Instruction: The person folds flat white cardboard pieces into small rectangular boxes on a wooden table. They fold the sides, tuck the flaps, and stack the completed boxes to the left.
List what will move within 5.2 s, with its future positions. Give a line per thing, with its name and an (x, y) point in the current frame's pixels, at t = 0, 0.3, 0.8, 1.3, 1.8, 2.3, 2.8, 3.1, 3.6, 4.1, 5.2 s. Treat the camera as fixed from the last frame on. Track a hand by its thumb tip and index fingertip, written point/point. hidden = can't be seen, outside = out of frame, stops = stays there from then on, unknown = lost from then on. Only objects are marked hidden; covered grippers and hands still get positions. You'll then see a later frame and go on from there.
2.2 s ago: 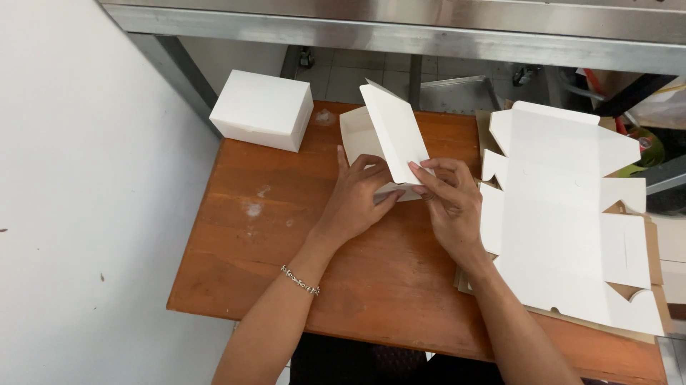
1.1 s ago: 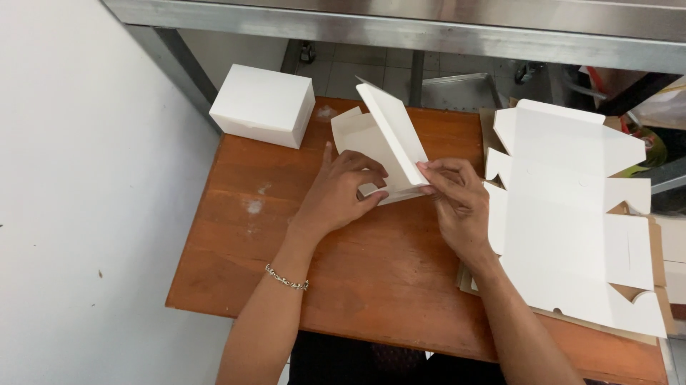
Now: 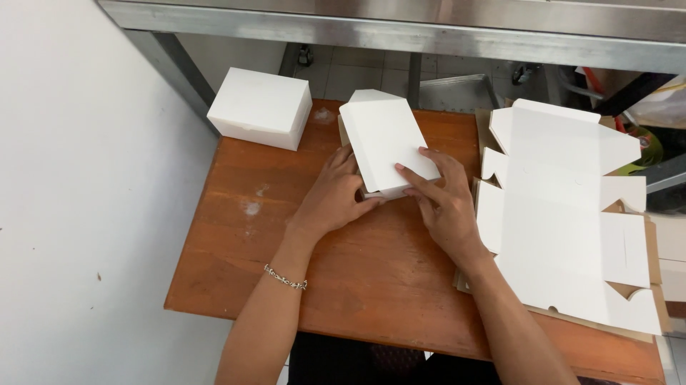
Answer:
white cardboard box: (386, 147) (387, 147) (387, 151) (386, 157) (396, 155) (398, 151) (425, 154) (425, 148) (424, 148) (423, 147) (407, 138)
left hand: (379, 203)/(378, 184) (382, 203)/(384, 177) (327, 149)/(323, 118) (325, 139)/(320, 120) (334, 162)/(348, 144) (374, 165)/(355, 119) (412, 200)/(384, 145) (401, 186)/(381, 138) (405, 185)/(376, 139) (408, 193)/(376, 141) (391, 168)/(356, 125)
right hand: (411, 189)/(400, 168) (413, 186)/(402, 169) (418, 186)/(403, 171) (422, 186)/(406, 168) (411, 187)/(415, 157) (455, 173)/(434, 159) (407, 193)/(434, 155) (414, 191)/(428, 151) (420, 185)/(422, 152) (432, 177)/(430, 154) (403, 194)/(400, 178)

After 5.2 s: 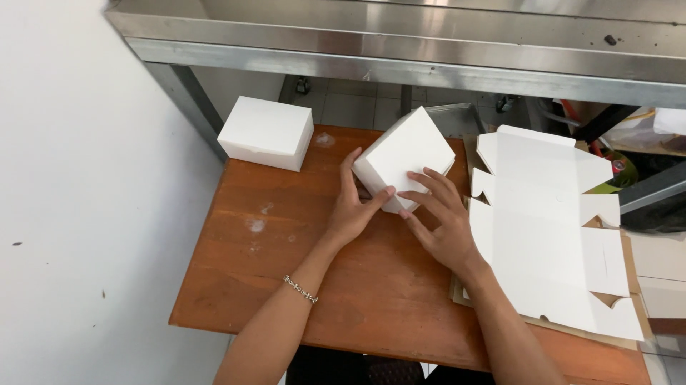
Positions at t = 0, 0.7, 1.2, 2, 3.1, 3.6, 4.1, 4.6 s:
white cardboard box: (404, 159) (394, 171) (394, 168) (394, 169) (392, 172) (382, 170) (273, 112) (266, 99)
white cardboard box: (266, 133) (266, 133) (266, 133) (266, 133) (268, 134) (264, 134) (232, 135) (237, 141)
left hand: (390, 185)/(358, 147) (365, 174)/(371, 161) (370, 186)/(377, 176) (373, 191)/(376, 183) (298, 163)/(299, 140) (262, 155)/(261, 136) (228, 154)/(205, 130) (252, 150)/(232, 144)
right hand: (401, 210)/(399, 195) (422, 203)/(419, 175) (426, 200)/(420, 178) (429, 196)/(421, 178) (423, 198)/(420, 177) (418, 196)/(412, 176) (312, 138)/(301, 116) (304, 129)/(298, 106)

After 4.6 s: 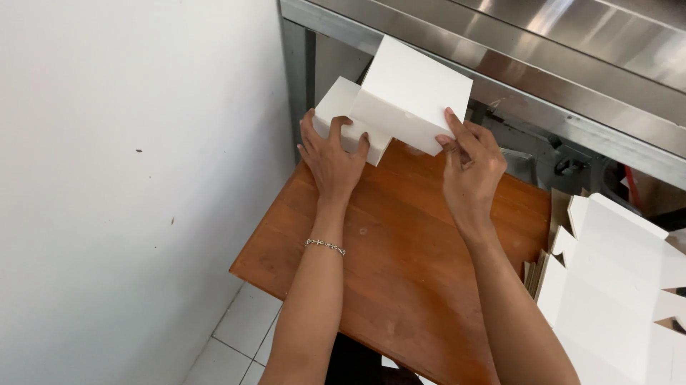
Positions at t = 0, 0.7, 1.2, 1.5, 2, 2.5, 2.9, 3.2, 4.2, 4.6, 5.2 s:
white cardboard box: (413, 94) (371, 93) (372, 100) stops
white cardboard box: (353, 122) (356, 133) (357, 138) stops
white die-cut cardboard box blank: (616, 299) (616, 299) (616, 299) (616, 299) (616, 299) (616, 299) (605, 306) (626, 308) (614, 276) (607, 257) (468, 239)
left hand: (365, 136)/(349, 124) (360, 136)/(315, 108) (347, 136)/(310, 115) (347, 136)/(316, 119) (353, 131)/(311, 121) (452, 173)/(453, 163) (465, 202)/(474, 194) (463, 202)/(473, 193) (460, 201)/(471, 198) (436, 171)/(446, 168) (452, 195)/(459, 198)
right hand: (444, 135)/(451, 112) (398, 121)/(400, 102) (395, 131)/(398, 113) (393, 133)/(395, 115) (397, 136)/(419, 96) (659, 251)/(675, 242) (675, 295)/outside outside unknown

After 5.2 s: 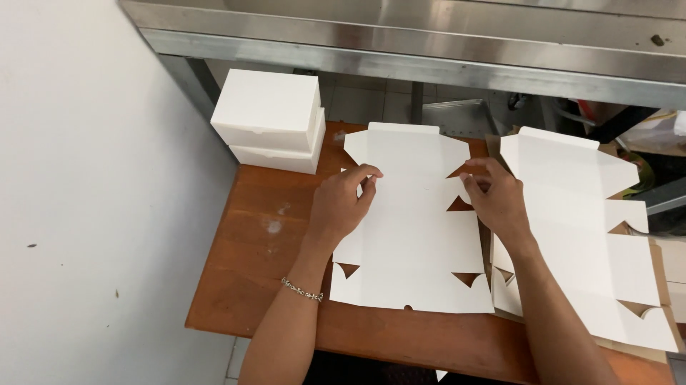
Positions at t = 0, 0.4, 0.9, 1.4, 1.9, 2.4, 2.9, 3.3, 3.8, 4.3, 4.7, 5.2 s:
white die-cut cardboard box blank: (406, 216) (409, 212) (413, 211) (408, 211) (411, 207) (410, 205) (411, 206) (409, 206) (410, 206) (408, 208) (406, 211) (396, 203)
left hand: (371, 182)/(379, 181) (367, 175)/(371, 169) (429, 227)/(452, 214) (433, 242)/(464, 230) (427, 245)/(462, 229) (423, 242)/(461, 230) (424, 244)/(462, 231) (422, 240)/(448, 230) (424, 241)/(457, 224) (421, 245)/(458, 226) (420, 247)/(457, 238) (411, 228)/(447, 215)
right hand: (466, 176)/(469, 166) (470, 192)/(468, 172) (478, 179)/(473, 162) (463, 187)/(468, 155) (471, 179)/(470, 174) (465, 189)/(467, 187) (458, 204)/(467, 204) (453, 209)/(466, 209) (453, 208)/(460, 205) (456, 212)/(466, 210) (454, 226)/(462, 222) (475, 227)/(493, 243)

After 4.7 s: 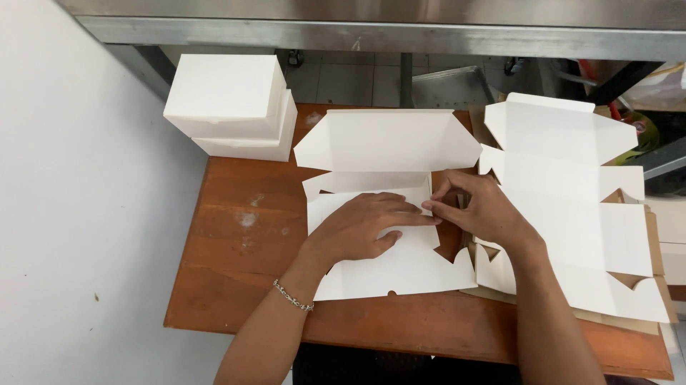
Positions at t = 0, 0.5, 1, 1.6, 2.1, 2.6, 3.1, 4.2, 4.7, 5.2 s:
white die-cut cardboard box blank: (376, 197) (365, 189) (361, 188) (360, 188) (354, 184) (347, 180) stops
left hand: (395, 233)/(433, 222) (383, 215)/(420, 198) (385, 217)/(414, 197) (385, 217)/(416, 199) (383, 217)/(415, 194) (377, 201)/(403, 173) (374, 200)/(400, 173) (371, 198)/(385, 181) stops
right hand: (429, 210)/(438, 204) (452, 209)/(472, 225) (445, 218)/(447, 221) (433, 239)/(426, 216) (427, 209)/(422, 196) (420, 194)/(416, 187) (411, 179)/(414, 170) (415, 175)/(413, 169) (419, 170)/(399, 154) (421, 173)/(398, 159)

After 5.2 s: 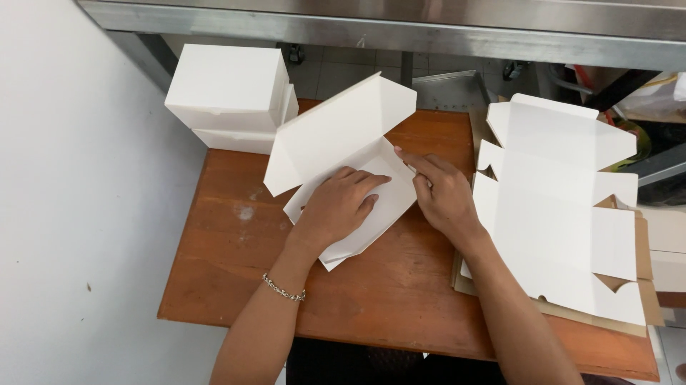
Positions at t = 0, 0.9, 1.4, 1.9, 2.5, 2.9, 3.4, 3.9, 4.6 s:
white die-cut cardboard box blank: (345, 174) (360, 163) (360, 155) (364, 150) (359, 144) (358, 144) (358, 143) (356, 140) (362, 138)
left hand: (373, 196)/(385, 182) (353, 192)/(379, 176) (340, 225)/(370, 207) (359, 207)/(370, 203) (376, 189)/(364, 182) (374, 185)/(361, 188) (374, 191)/(366, 189) (340, 188)/(344, 192) (353, 186)/(353, 183)
right hand: (421, 171)/(399, 156) (387, 231)/(379, 228) (416, 227)/(401, 228) (429, 225)/(411, 226) (420, 219)/(414, 214) (411, 198)/(409, 185) (399, 201)/(385, 189) (400, 202)/(397, 195) (400, 202)/(398, 198)

